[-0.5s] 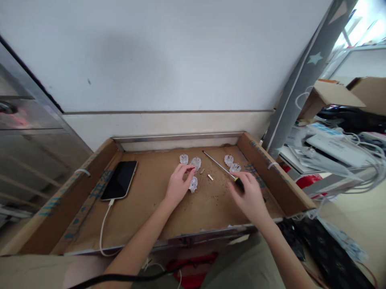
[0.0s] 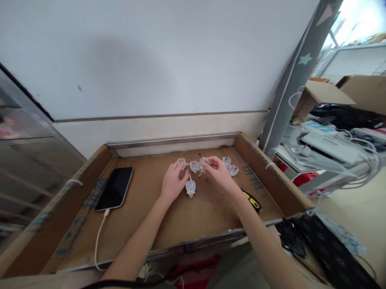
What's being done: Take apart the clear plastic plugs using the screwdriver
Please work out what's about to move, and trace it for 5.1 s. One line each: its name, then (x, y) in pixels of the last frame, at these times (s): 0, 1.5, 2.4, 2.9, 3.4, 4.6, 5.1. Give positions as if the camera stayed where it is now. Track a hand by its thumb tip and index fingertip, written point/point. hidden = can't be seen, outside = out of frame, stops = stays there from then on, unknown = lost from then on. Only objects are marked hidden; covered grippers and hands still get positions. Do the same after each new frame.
clear plastic plug half: (203, 163) (201, 175) (205, 170) (210, 166) (207, 167) (208, 178) (207, 175)
left hand: (189, 172)/(191, 167) (194, 174)/(195, 172) (195, 173)/(195, 168) (201, 174)/(198, 173) (196, 169)/(197, 168) (201, 176)/(206, 173) (200, 175)/(207, 171)
right hand: (203, 163)/(202, 162) (203, 171)/(201, 168) (207, 167)/(205, 165) (214, 163)/(212, 161) (212, 163)/(210, 162) (207, 166)/(206, 166) (207, 167)/(204, 166)

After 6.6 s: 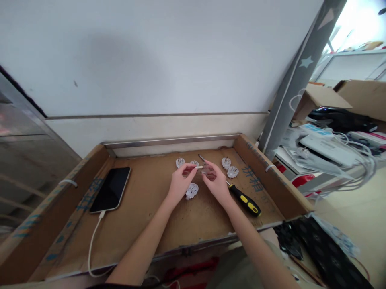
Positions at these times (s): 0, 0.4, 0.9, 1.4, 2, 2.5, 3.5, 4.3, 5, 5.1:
clear plastic plug half: (208, 171) (204, 171) (204, 171) (205, 172) (204, 170) (203, 169) (209, 167) (210, 169) (216, 167) (216, 168)
white plastic plug half: (192, 190) (192, 190) (192, 190) (192, 190) (192, 190) (192, 190) (192, 190) (198, 189) (207, 171) (205, 173)
left hand: (196, 169)/(196, 168) (196, 171)/(198, 170) (198, 174)/(200, 170) (198, 174)/(201, 171) (198, 173)/(201, 171) (194, 169)/(196, 163) (194, 176)/(198, 169) (198, 200)/(201, 187) (199, 177)/(204, 175) (204, 181)/(206, 179)
right hand: (202, 172)/(205, 162) (200, 176)/(202, 163) (200, 176)/(202, 163) (199, 177)/(201, 164) (199, 177)/(202, 164) (200, 173)/(203, 163) (211, 166)/(204, 167) (214, 165)/(206, 167) (219, 163)/(211, 164) (220, 162)/(212, 163)

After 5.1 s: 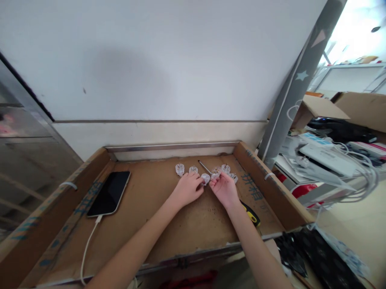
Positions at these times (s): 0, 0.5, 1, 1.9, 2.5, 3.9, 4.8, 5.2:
clear plastic plug half: (216, 174) (215, 176) (213, 175) (207, 179) (201, 183) (201, 180) (196, 181) (196, 180)
white plastic plug half: (205, 179) (200, 183) (196, 187) (197, 188) (195, 181) stops
left hand: (204, 187)/(205, 186) (202, 193)/(200, 182) (200, 193)/(197, 183) (199, 194)/(197, 185) (196, 179)/(197, 174) (196, 180)/(198, 172) (193, 177)/(196, 171) (191, 174)/(193, 173)
right hand: (220, 169)/(212, 169) (219, 169)/(211, 170) (218, 170)/(210, 170) (209, 173)/(207, 173) (204, 176)/(202, 177) (206, 177)/(205, 177) (197, 182)/(198, 176) (198, 180)/(195, 177)

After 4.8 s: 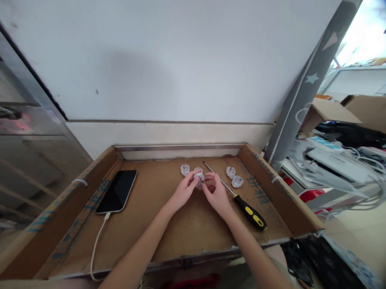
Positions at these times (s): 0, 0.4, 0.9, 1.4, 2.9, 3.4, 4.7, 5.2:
clear plastic plug half: (202, 181) (201, 181) (201, 181) (202, 180) (203, 180) (196, 186) (190, 183) (196, 186)
white plastic plug half: (200, 178) (199, 178) (202, 175) (202, 174) (203, 176) (195, 181) (192, 180) (197, 183)
left hand: (199, 177)/(202, 172) (198, 175)/(199, 174) (199, 177)/(200, 175) (199, 179)/(200, 173) (200, 181)/(203, 173) (191, 187)/(196, 180) (188, 173)/(194, 181) (193, 173)/(195, 167)
right hand: (203, 182)/(203, 176) (203, 180)/(201, 177) (205, 179)/(203, 177) (206, 181)/(205, 175) (207, 182)/(205, 172) (201, 190)/(197, 178) (197, 191)/(197, 182) (196, 191)/(198, 183)

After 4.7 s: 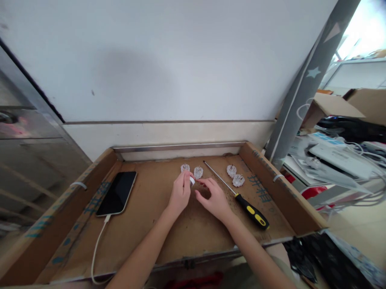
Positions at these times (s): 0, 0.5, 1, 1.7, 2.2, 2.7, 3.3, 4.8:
clear plastic plug half: (191, 184) (197, 187) (201, 180) (203, 179) (205, 178) (204, 178) (202, 179) (203, 184)
white plastic plug half: (192, 181) (197, 183) (201, 175) (203, 174) (204, 174) (204, 173) (202, 174) (202, 181)
left hand: (188, 174)/(194, 182) (193, 173)/(195, 168) (199, 176)/(201, 174) (199, 179)/(201, 173) (203, 182)/(203, 171) (200, 178)/(201, 171) (198, 175)/(200, 172) (183, 178)/(182, 167)
right hand: (197, 192)/(197, 182) (197, 191)/(198, 183) (205, 182)/(205, 173) (207, 181)/(206, 174) (208, 178)/(206, 173) (208, 179)/(206, 174) (205, 181)/(204, 178) (208, 181)/(207, 182)

